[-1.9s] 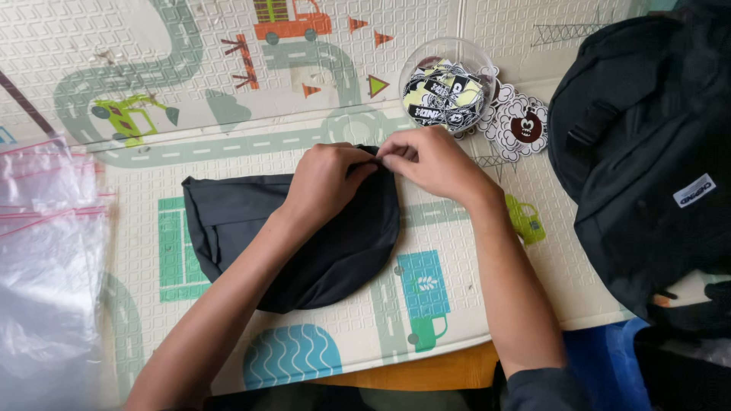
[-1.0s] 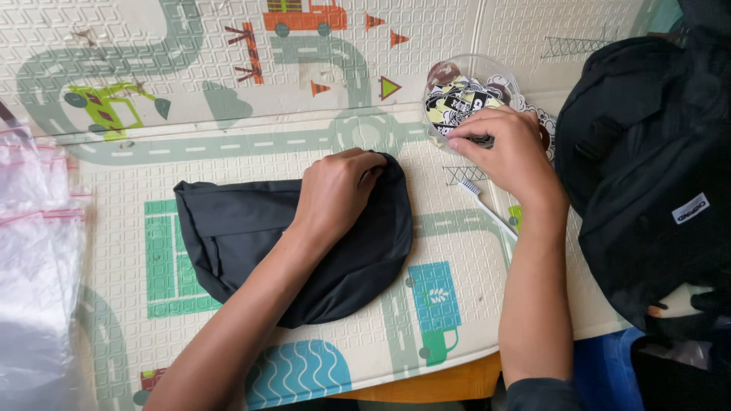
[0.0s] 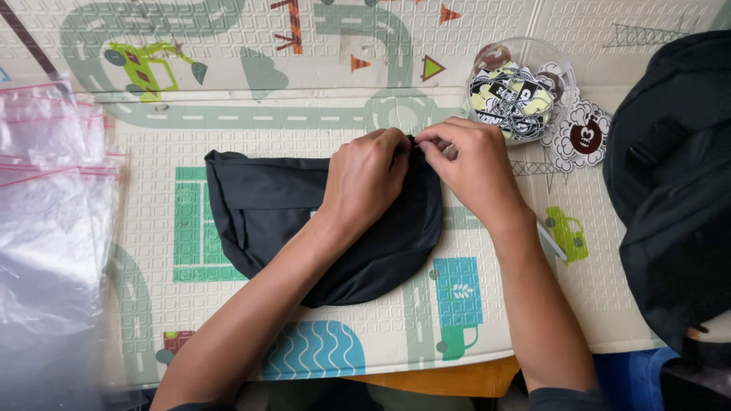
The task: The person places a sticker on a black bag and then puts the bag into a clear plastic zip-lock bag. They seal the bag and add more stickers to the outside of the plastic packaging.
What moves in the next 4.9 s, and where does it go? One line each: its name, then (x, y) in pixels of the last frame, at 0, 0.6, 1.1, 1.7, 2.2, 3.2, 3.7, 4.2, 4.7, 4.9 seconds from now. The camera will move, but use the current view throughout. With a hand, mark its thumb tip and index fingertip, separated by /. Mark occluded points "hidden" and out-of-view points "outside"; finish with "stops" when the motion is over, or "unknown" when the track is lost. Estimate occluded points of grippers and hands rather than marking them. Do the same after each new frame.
left hand: (395, 155)/(405, 151) (391, 150)/(393, 150) (390, 154)/(387, 155) (395, 151)/(395, 148) (396, 147)/(396, 143) (395, 158)/(399, 145) (382, 150)/(389, 121) (391, 162)/(399, 130) (396, 170)/(402, 121) (400, 165)/(409, 116)
right hand: (427, 144)/(419, 141) (426, 145)/(417, 142) (420, 146)/(415, 146) (417, 145)/(413, 142) (412, 149)/(408, 140) (405, 153)/(404, 129) (412, 153)/(405, 128) (413, 156)/(404, 127) (419, 154)/(412, 125) (423, 151)/(414, 127)

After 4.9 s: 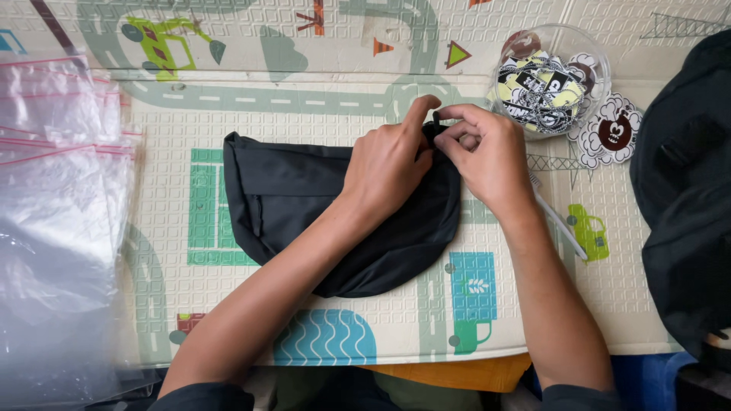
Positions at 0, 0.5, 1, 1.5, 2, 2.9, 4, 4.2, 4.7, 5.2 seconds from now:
black fabric waist bag: (345, 208) (344, 207) (346, 207) (345, 209) (351, 207) (368, 204) (352, 214) stops
brown skull-and-crossbones tag: hidden hidden hidden hidden hidden (615, 120) (489, 146) (471, 158) (465, 153) (464, 156)
small metal ball chain: hidden hidden (456, 132) (447, 134) (453, 129) (475, 151) (459, 140) (456, 138) stops
left hand: (421, 155)/(434, 104) (426, 147)/(430, 110) (421, 138)/(422, 115) (430, 135)/(430, 116) (446, 127)/(438, 111) (472, 157)/(480, 151) (445, 138)/(450, 131) (445, 140)/(448, 129) (440, 145)/(448, 134) (442, 146)/(454, 127)
right hand: (445, 141)/(437, 116) (451, 133)/(441, 102) (489, 120)/(478, 108) (462, 129)/(459, 125) (464, 127)/(459, 130) (594, 134)/(635, 107) (494, 128)/(479, 116) (468, 143)/(463, 117) (463, 132)/(454, 110) (459, 136)/(451, 115)

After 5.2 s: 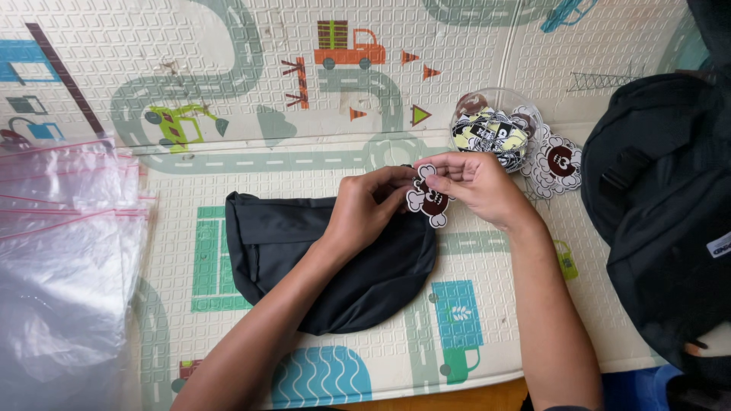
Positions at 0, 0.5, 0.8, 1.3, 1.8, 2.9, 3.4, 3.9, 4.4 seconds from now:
brown skull-and-crossbones tag: (429, 198) (430, 198) (433, 194) (426, 189) (424, 194) (421, 212) (414, 211) stops
left hand: (410, 191)/(417, 175) (409, 193)/(407, 176) (409, 193)/(407, 177) (409, 186)/(404, 167) (409, 183)/(412, 173) (398, 182)/(400, 178) (396, 180)/(401, 179) (397, 186)/(388, 161) (400, 188)/(392, 170)
right hand: (423, 181)/(415, 165) (425, 178)/(425, 169) (415, 187)/(415, 172) (414, 175)/(418, 175) (410, 172)/(414, 173) (403, 191)/(411, 165) (404, 195)/(407, 183) (400, 189)/(396, 175) (403, 188)/(399, 180)

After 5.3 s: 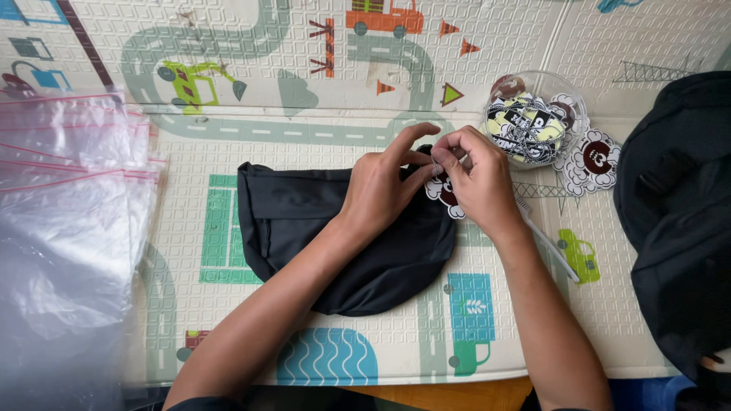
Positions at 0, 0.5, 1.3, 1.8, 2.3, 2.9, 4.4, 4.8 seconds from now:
brown skull-and-crossbones tag: (448, 192) (446, 195) (441, 199) (436, 198) (434, 198) (434, 198) (441, 194) (441, 194)
left hand: (432, 172)/(435, 134) (421, 170)/(428, 170) (423, 174)/(423, 171) (417, 167)/(418, 168) (418, 163)/(418, 168) (419, 166)/(420, 168) (416, 162)/(423, 160) (417, 161)/(422, 160)
right hand: (434, 145)/(439, 151) (437, 159)/(439, 159) (438, 169)/(439, 170) (433, 178)/(429, 173) (422, 169)/(425, 169) (427, 168)/(429, 169) (434, 165)/(434, 164) (432, 163)/(434, 163)

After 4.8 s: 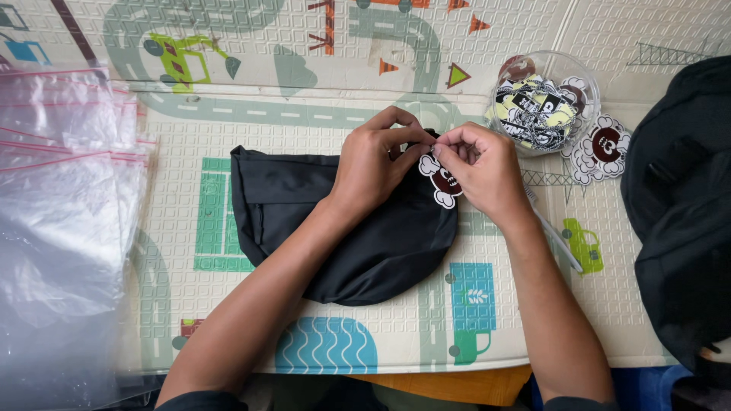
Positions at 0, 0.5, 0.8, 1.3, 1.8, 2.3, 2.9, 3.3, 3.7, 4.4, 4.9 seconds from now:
black fabric waist bag: (345, 219) (346, 219) (344, 219) (343, 218) (344, 218) (350, 221) (358, 214) (352, 212) (352, 209) (369, 211) (366, 209)
brown skull-and-crossbones tag: (445, 180) (443, 181) (444, 181) (445, 178) (427, 203) (469, 211) (452, 210) (425, 192) (413, 188) (426, 192) (426, 192)
left hand: (422, 146)/(427, 144) (417, 138)/(419, 136) (427, 147)/(425, 146) (421, 136)/(418, 136) (385, 159)/(386, 154) (402, 160)/(398, 153) (411, 196)/(412, 158) (408, 221)/(400, 171) (399, 222)/(392, 168) (294, 210)/(311, 181) (130, 199)/(113, 202)
right hand: (436, 147)/(438, 148) (435, 149)/(437, 147) (436, 148)/(436, 148) (443, 149)/(443, 136) (439, 181)/(434, 173) (416, 172)/(422, 179) (419, 154)/(423, 138) (419, 165)/(413, 131) (405, 178)/(410, 141) (326, 234)/(327, 173) (323, 238)/(327, 177)

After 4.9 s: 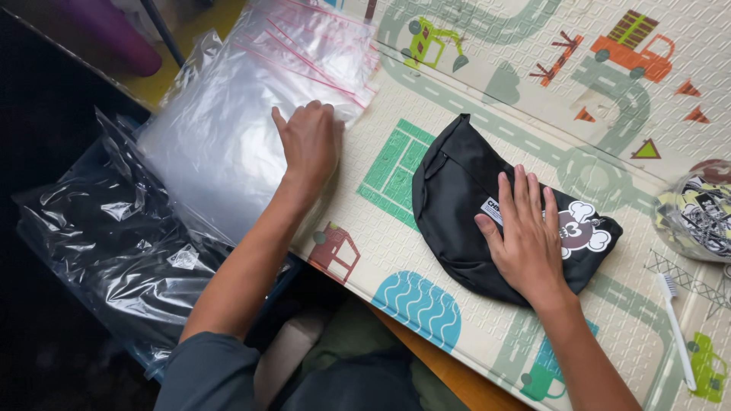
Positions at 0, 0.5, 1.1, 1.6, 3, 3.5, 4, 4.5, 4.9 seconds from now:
black fabric waist bag: (503, 219) (503, 219) (503, 219) (503, 219) (500, 233) (482, 207) (471, 194) (463, 191) (461, 175)
brown skull-and-crossbones tag: (574, 231) (574, 231) (574, 231) (574, 231) (607, 242) (556, 239) (569, 228) (567, 250) (554, 210)
clear plastic zip-lock bag: (251, 148) (418, 48) (433, 86) (433, 91) (428, 92) (431, 107) (433, 114) (422, 114) (418, 105)
left hand: (338, 123)/(328, 119) (437, 102)/(437, 108) (460, 176)/(444, 155) (447, 162)/(440, 171) (408, 176)/(461, 132) (397, 214)/(463, 176) (417, 257)/(476, 209) (443, 199)/(500, 164) (443, 179)/(506, 127)
right hand: (475, 219)/(501, 176) (483, 220)/(504, 175) (480, 220)/(505, 177) (477, 225)/(497, 184) (503, 185)/(508, 193) (511, 181)/(532, 142) (493, 174)/(524, 113) (541, 226)/(555, 219) (548, 200)/(542, 170)

